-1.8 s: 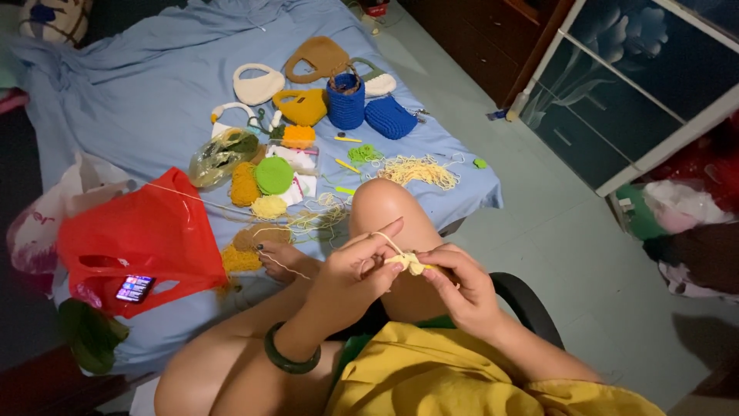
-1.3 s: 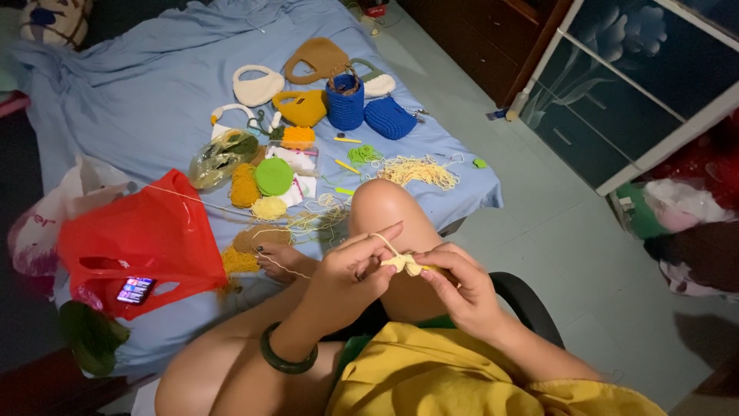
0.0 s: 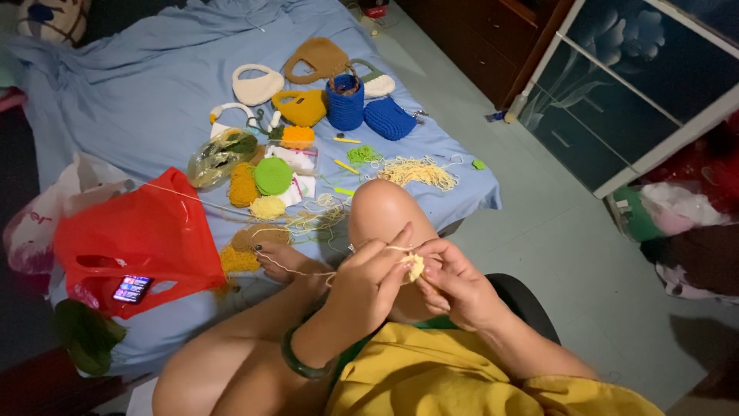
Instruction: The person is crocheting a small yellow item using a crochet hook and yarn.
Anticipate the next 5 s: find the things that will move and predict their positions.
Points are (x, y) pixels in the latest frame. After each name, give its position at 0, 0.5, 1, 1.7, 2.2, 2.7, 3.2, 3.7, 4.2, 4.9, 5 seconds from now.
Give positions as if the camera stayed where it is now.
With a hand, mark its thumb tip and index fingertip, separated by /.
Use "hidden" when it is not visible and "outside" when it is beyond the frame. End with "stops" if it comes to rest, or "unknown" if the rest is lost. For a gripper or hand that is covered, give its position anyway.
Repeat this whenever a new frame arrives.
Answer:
small pale yellow crochet piece: (412, 267) (407, 262) (404, 266) (405, 273) (401, 274) (406, 262) (401, 264) (401, 268) (403, 276) stops
left hand: (403, 265)/(412, 234) (398, 264)/(403, 236) (391, 271)/(400, 233) (391, 266)/(406, 233) (400, 271)/(406, 261) (402, 261)/(407, 225) (395, 263)/(403, 223) (394, 275)/(407, 237) (385, 268)/(403, 237) (401, 268)/(403, 259) (402, 267)/(404, 259)
right hand: (429, 271)/(419, 248) (426, 268)/(417, 255) (425, 269)/(414, 260) (433, 277)/(413, 250) (421, 281)/(400, 263) (425, 270)/(418, 253) (424, 271)/(414, 258) (425, 273)/(414, 261) (426, 280)/(415, 268) (422, 275)/(401, 259) (418, 274)/(399, 258)

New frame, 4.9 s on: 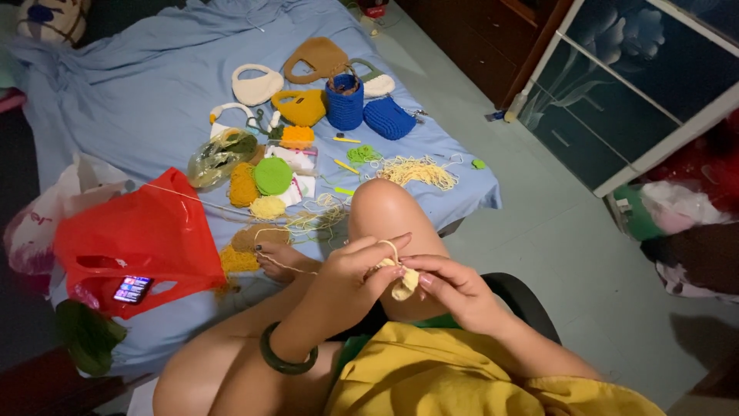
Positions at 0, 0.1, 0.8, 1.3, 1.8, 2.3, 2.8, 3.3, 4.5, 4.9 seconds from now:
small pale yellow crochet piece: (404, 280) (404, 279) (401, 263) (398, 265) (401, 275) (406, 278) (404, 281) (400, 263) (404, 277) (408, 284)
left hand: (401, 268)/(403, 259) (402, 266)/(404, 258) (400, 263)/(397, 223) (400, 265)/(405, 230) (388, 260)/(399, 231) (398, 267)/(406, 255) (404, 264)/(412, 238) (397, 265)/(401, 228) (393, 268)/(402, 252) (405, 275)/(412, 251)

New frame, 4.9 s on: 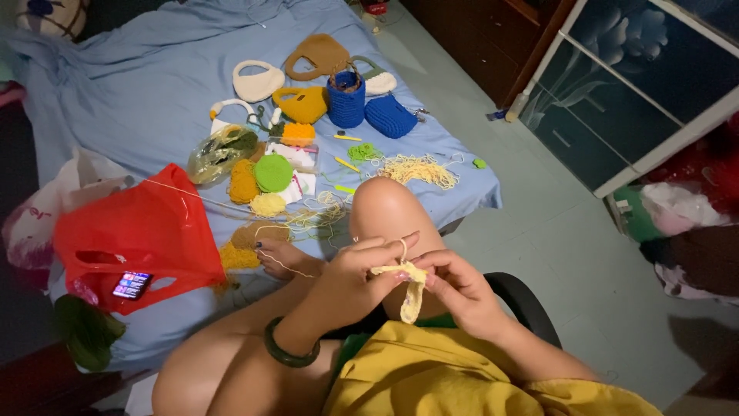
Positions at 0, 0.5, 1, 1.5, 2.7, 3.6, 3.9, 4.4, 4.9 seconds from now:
left hand: (407, 273)/(414, 250) (426, 268)/(428, 249) (404, 275)/(401, 226) (400, 271)/(405, 226) (404, 279)/(400, 268) (413, 271)/(410, 229) (410, 271)/(409, 228) (396, 271)/(402, 253) (387, 272)/(398, 261)
right hand: (426, 277)/(411, 262) (436, 272)/(433, 253) (431, 272)/(424, 259) (429, 272)/(418, 265) (427, 282)/(407, 269) (433, 271)/(432, 256) (429, 271)/(422, 262) (428, 272)/(419, 264) (427, 275)/(411, 268)

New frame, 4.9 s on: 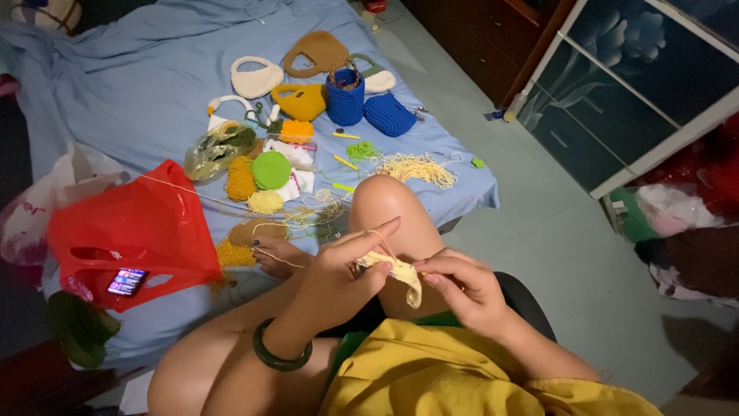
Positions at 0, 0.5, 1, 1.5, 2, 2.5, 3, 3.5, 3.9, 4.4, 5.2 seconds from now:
left hand: (389, 270)/(400, 259) (407, 274)/(405, 270) (404, 265)/(409, 251) (397, 262)/(408, 244) (393, 257)/(404, 258) (392, 260)/(399, 260) (402, 267)/(407, 260) (409, 271)/(409, 266) (411, 267)/(417, 263) (405, 265)/(413, 239) (400, 268)/(412, 254)
right hand: (428, 273)/(412, 266) (429, 281)/(406, 267) (431, 267)/(425, 255) (431, 267)/(420, 258) (425, 273)/(411, 265) (428, 274)/(414, 258) (428, 275)/(413, 253) (430, 281)/(412, 260) (427, 274)/(417, 256) (426, 271)/(417, 259) (422, 272)/(407, 260)

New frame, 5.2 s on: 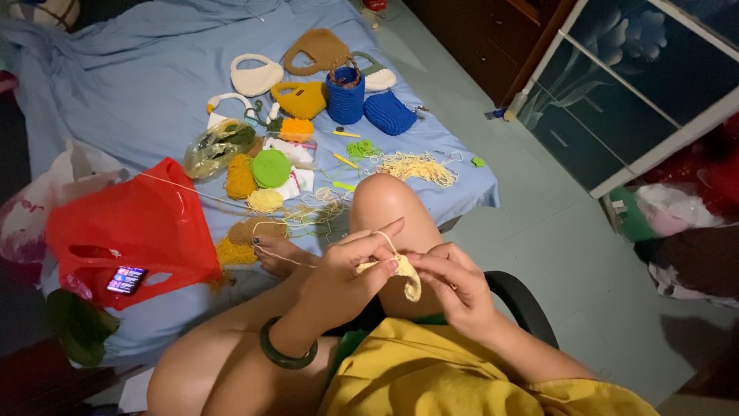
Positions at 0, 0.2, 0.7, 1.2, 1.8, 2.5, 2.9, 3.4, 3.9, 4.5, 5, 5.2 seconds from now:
left hand: (401, 267)/(413, 253) (395, 264)/(407, 246) (399, 276)/(406, 227) (394, 272)/(408, 233) (389, 274)/(403, 233) (379, 263)/(385, 274) (379, 265)/(405, 247) (384, 265)/(409, 233) (399, 271)/(415, 236) (399, 269)/(409, 230) (396, 261)/(413, 231) (394, 260)/(413, 228)
right hand: (423, 271)/(408, 259) (425, 272)/(407, 259) (424, 274)/(407, 260) (426, 277)/(407, 263) (424, 282)/(404, 270) (427, 281)/(407, 263) (427, 282)/(406, 263) (426, 281)/(405, 264) (427, 285)/(410, 265) stops

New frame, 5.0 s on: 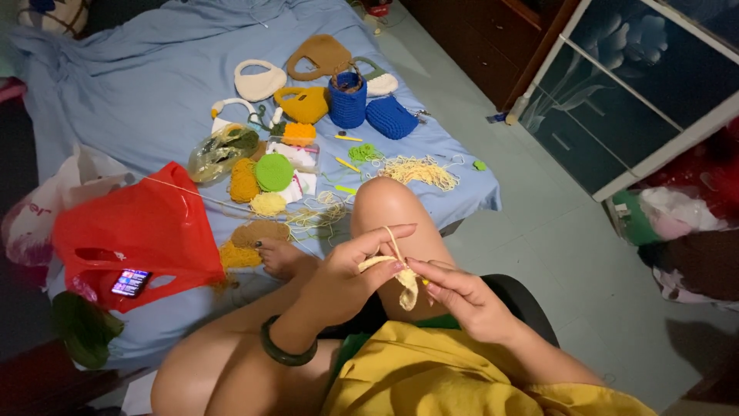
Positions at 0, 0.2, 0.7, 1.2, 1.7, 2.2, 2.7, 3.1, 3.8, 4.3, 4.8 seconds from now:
left hand: (397, 263)/(414, 233) (396, 261)/(414, 230) (397, 261)/(414, 230) (411, 271)/(418, 226) (407, 272)/(413, 224) (406, 278)/(406, 214) (402, 278)/(406, 215) (402, 278)/(415, 225) (428, 268)/(430, 248) (403, 277)/(409, 221) (397, 279)/(408, 223)
right hand: (431, 289)/(407, 264) (431, 288)/(407, 263) (434, 286)/(409, 262) (431, 283)/(410, 263) (431, 280)/(413, 254) (432, 279)/(413, 259) (435, 283)/(415, 261) (435, 286)/(415, 262) (428, 277)/(427, 258) (428, 273)/(420, 263) (426, 277)/(412, 265)

